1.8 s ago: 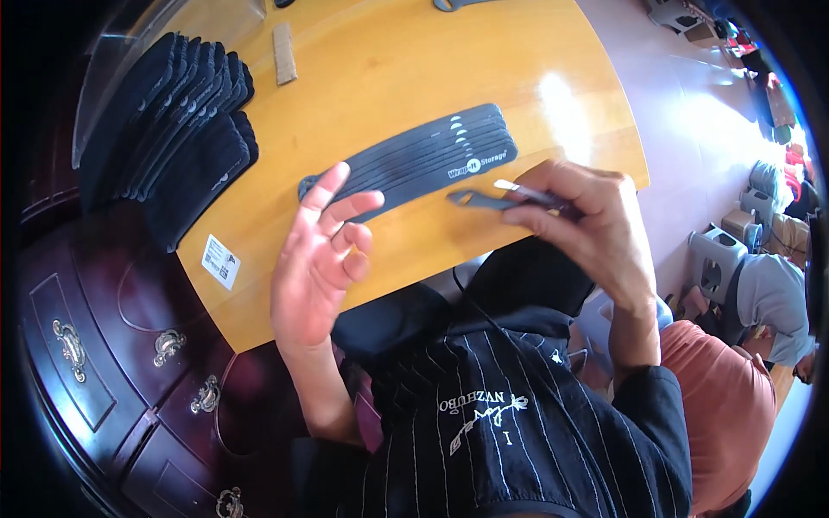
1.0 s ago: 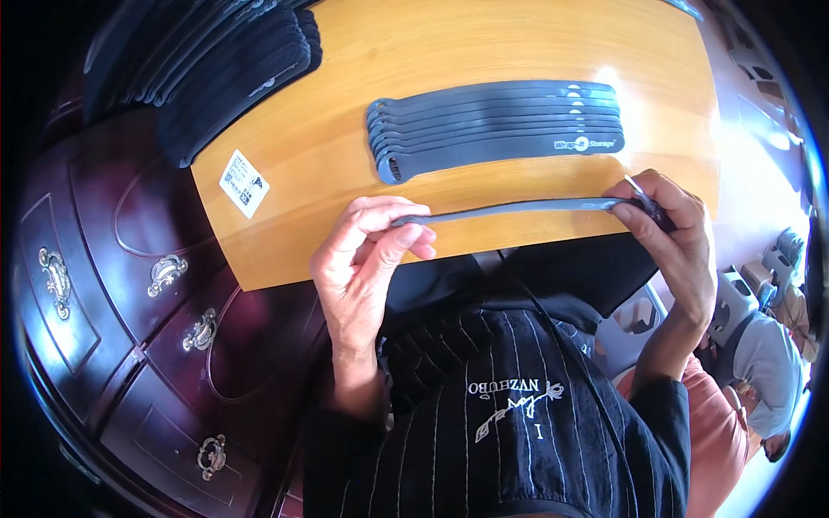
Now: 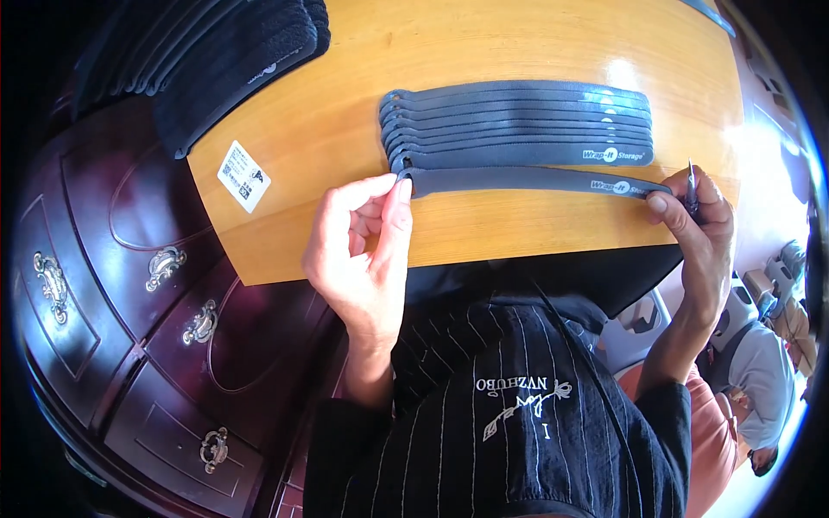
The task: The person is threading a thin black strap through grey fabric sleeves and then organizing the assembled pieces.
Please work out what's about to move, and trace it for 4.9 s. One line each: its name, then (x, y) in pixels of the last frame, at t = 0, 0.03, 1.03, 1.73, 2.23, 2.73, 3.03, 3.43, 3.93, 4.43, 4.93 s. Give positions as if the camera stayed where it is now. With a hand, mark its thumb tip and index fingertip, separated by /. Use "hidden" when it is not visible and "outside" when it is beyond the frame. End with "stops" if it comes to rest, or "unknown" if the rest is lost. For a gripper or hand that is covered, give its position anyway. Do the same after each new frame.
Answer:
grey hook-and-loop strap: (534, 177) (534, 177) (540, 170) (523, 167) (515, 170) (525, 169) (529, 157) stops
grey hook-and-loop strap: hidden hidden hidden hidden hidden hidden hidden hidden (692, 5) (683, 258) (568, 257)
small clear-handled screwdriver: (692, 192) (692, 191) (698, 187) (672, 170) (660, 159) (675, 153) (660, 181) (634, 160) (680, 0) (661, 225) (652, 245)
left hand: (402, 191)/(386, 179) (403, 190)/(387, 178) (414, 180)/(396, 177) (388, 184)/(370, 178) (382, 185)/(360, 182) (402, 174)/(376, 171) (403, 178)/(408, 179) (396, 161)/(423, 169) (508, 160)/(452, 55) (528, 221)/(492, 111) (436, 247)/(440, 230)
right hand: (650, 196)/(658, 195) (650, 195)/(659, 195) (652, 185)/(665, 187) (630, 173)/(650, 176) (627, 164)/(656, 164) (633, 166)/(655, 159) (618, 177)/(639, 190) (617, 144)/(627, 166) (671, 7)/outside (647, 234)/(656, 211) (623, 253)/(636, 237)

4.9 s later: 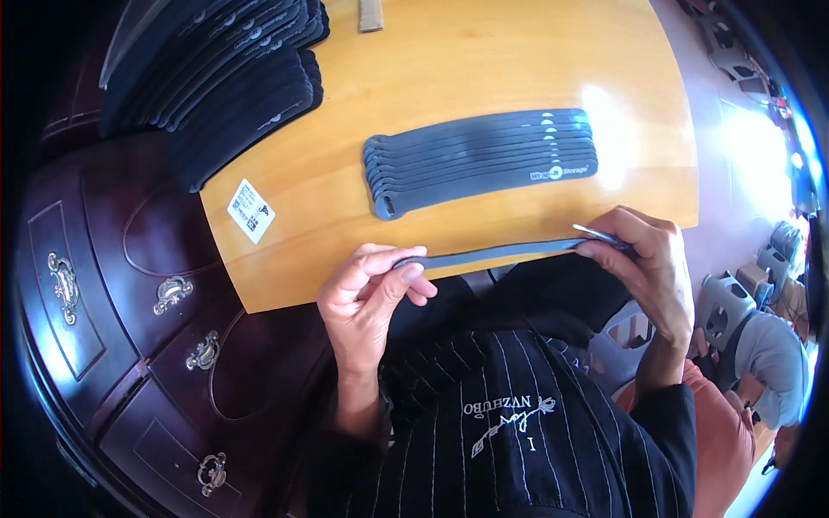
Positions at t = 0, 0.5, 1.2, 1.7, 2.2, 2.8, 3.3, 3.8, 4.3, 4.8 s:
grey hook-and-loop strap: (516, 250) (491, 216) (481, 198) (481, 196) (490, 194) (495, 189) stops
small clear-handled screwdriver: (606, 238) (631, 210) (638, 189) (636, 182) (618, 186) (609, 179) (609, 152) (625, 191) (524, 151) (584, 100)
left hand: (411, 267)/(414, 252) (384, 243)/(374, 227) (386, 225)/(369, 220) (384, 222)/(368, 220) (369, 228)/(353, 225) (368, 223)/(350, 226) (367, 215)/(346, 222) (383, 229)/(376, 224) (390, 179)/(412, 172) (475, 163)/(444, 92)
right hand: (581, 250)/(591, 235) (595, 223)/(603, 217) (601, 195)/(611, 195) (599, 189)/(609, 192) (583, 187)/(593, 189) (578, 184)/(596, 182) (576, 175)/(602, 167) (571, 191)/(583, 200) (496, 161)/(504, 179) (557, 103)/(564, 142)

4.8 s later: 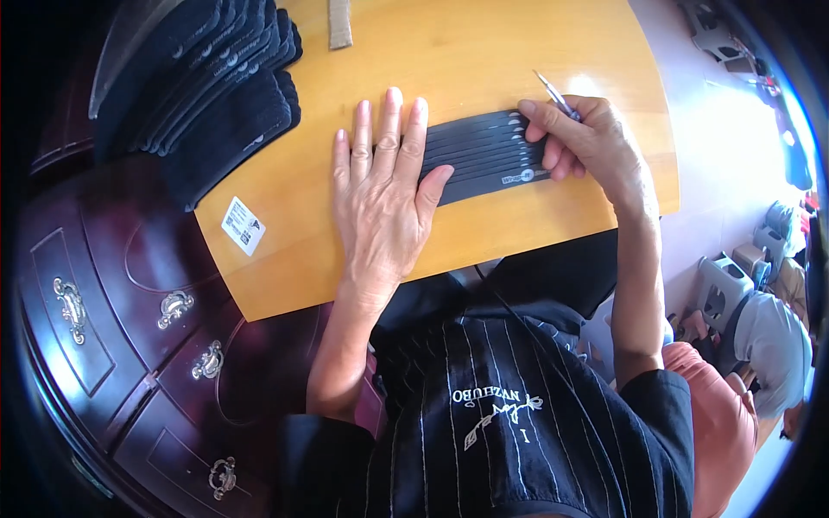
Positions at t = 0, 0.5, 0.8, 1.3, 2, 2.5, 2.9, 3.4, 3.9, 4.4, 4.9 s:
overlapping stack of grey straps: (460, 158) (460, 158) (460, 158) (460, 158) (454, 164) (457, 162) (453, 161) (453, 161) (451, 156) (460, 192) (425, 259)
small clear-handled screwdriver: (558, 98) (521, 128) (518, 119) (450, 167) (417, 152) (416, 150) (397, 151) (372, 148) (499, 102) (483, 199) (466, 393)
corrugated cardboard strip: (339, 21) (339, 21) (335, 15) (309, 202) (346, 191) (347, 189) (335, 126) (342, 128) stops
left hand: (454, 167)/(420, 101) (450, 137)/(416, 77) (353, 43)/(346, 24) (324, 227)/(310, 198) (348, 215)/(340, 186) (352, 217)/(342, 187) (325, 155)/(318, 117) (387, 207)/(340, 148) (389, 200)/(348, 150) (392, 204)/(353, 160) (381, 206)/(345, 158)
right hand: (531, 103)/(540, 140) (514, 129)/(537, 131) (516, 122)/(537, 128) (454, 175)/(467, 152) (420, 192)/(405, 139) (420, 185)/(407, 132) (416, 186)/(403, 136) (387, 173)/(389, 145) (489, 150)/(495, 107) (518, 193)/(517, 179) (486, 337)/(481, 327)

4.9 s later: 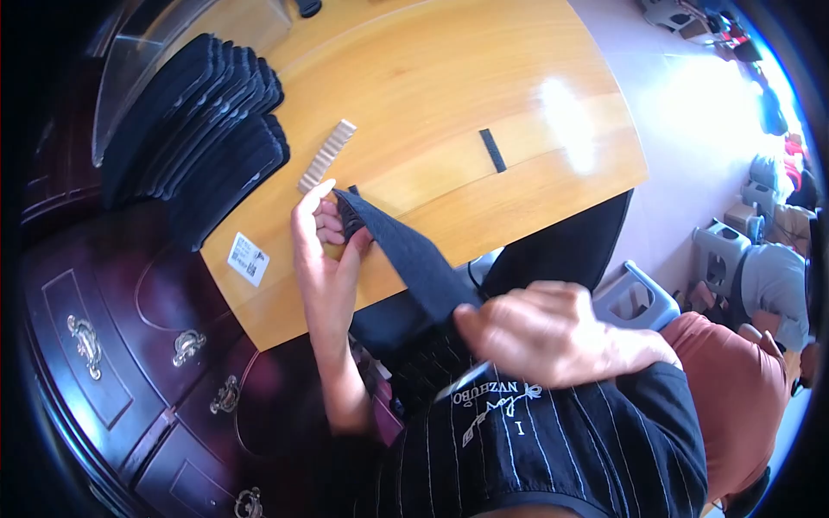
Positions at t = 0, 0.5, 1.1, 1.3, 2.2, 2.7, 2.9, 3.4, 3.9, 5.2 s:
overlapping stack of grey straps: (414, 265) (395, 343) (374, 300) (329, 258) (214, 180) (217, 180) (213, 178) (219, 177) (222, 188) (210, 193)
small clear-handled screwdriver: (469, 378) (524, 399) (480, 260) (401, 169) (242, 122) (236, 136) (262, 95) (267, 80) (269, 74) (264, 99)
left hand: (369, 227)/(331, 188) (247, 291)/(286, 271) (245, 314)/(278, 315) (231, 301)/(252, 281) (174, 207)/(167, 210) (172, 214)/(172, 208) (164, 211)/(144, 211) (277, 174)/(242, 137) (272, 183)/(240, 143) (219, 134)/(205, 64)
right hand: (480, 324)/(471, 313) (482, 382)/(485, 353) (450, 289)/(449, 256) (376, 197)/(382, 196) (251, 126)/(265, 106) (248, 139)/(255, 118) (258, 111)/(272, 92) (256, 104)/(281, 108) (264, 95)/(275, 105) (256, 126)/(270, 117)

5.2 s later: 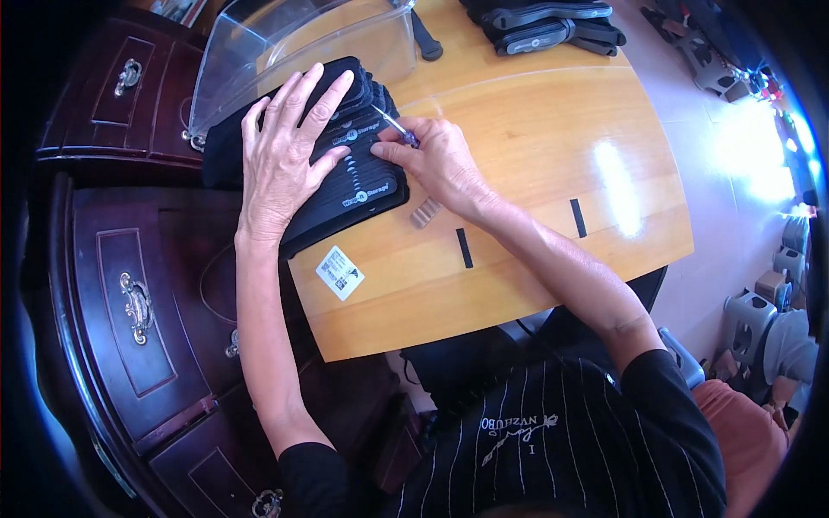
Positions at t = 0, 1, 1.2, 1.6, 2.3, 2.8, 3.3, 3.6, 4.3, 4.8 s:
overlapping stack of grey straps: (330, 192) (330, 192) (330, 192) (330, 192) (324, 210) (324, 207) (330, 206) stops
small clear-handled screwdriver: (398, 128) (390, 171) (392, 175) (382, 167) (338, 188) (343, 182) (493, 112) (502, 114) stops
left hand: (338, 146)/(351, 76) (347, 145)/(357, 83) (349, 147)/(357, 79) (337, 146)/(346, 82) (385, 226)/(359, 188) (383, 225)/(358, 185) (381, 227)/(356, 183) (381, 229)/(354, 184) (278, 191)/(270, 212) (275, 188)/(278, 201)
right hand: (377, 149)/(387, 144) (397, 176)/(395, 160) (386, 187)/(400, 159) (381, 174)/(390, 150) (365, 184)/(353, 174) (355, 182)/(338, 166) (493, 116)/(495, 106) (430, 138)/(424, 125) (363, 208)/(363, 173) (341, 236)/(318, 205)

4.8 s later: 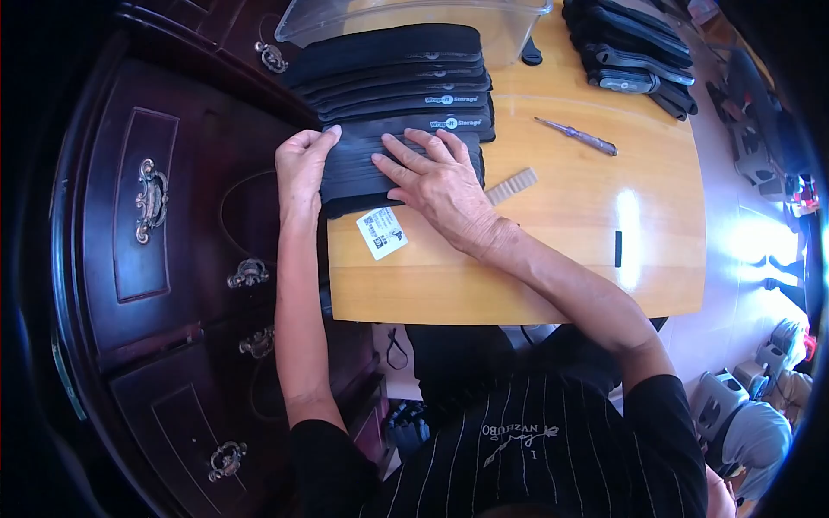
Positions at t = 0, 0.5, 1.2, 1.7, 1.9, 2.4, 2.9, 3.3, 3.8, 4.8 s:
overlapping stack of grey straps: (395, 159) (401, 154) (401, 160) (408, 165) (409, 170) (409, 175) (414, 176) (416, 182) (414, 182) (410, 217)
flat stack of black straps: (369, 203) (369, 203) (369, 203) (369, 203) (369, 203) (369, 203) (369, 203) (417, 208) (419, 213) (418, 247)
left hand: (338, 127)/(336, 141) (346, 129)/(343, 147) (350, 136)/(341, 147) (348, 143)/(333, 136) (349, 148)/(336, 149) (352, 156)/(341, 162) (357, 161)/(347, 165) (359, 162)/(343, 164) (365, 183)/(346, 184) (449, 251)/(434, 193)
right hand: (393, 195)/(380, 157) (394, 192)/(384, 153) (385, 108)/(328, 68) (340, 138)/(320, 136) (349, 135)/(329, 133) (348, 144)/(334, 145) (362, 144)/(343, 140) (373, 154)/(355, 149) (368, 147)/(350, 146) (369, 135)/(349, 127)

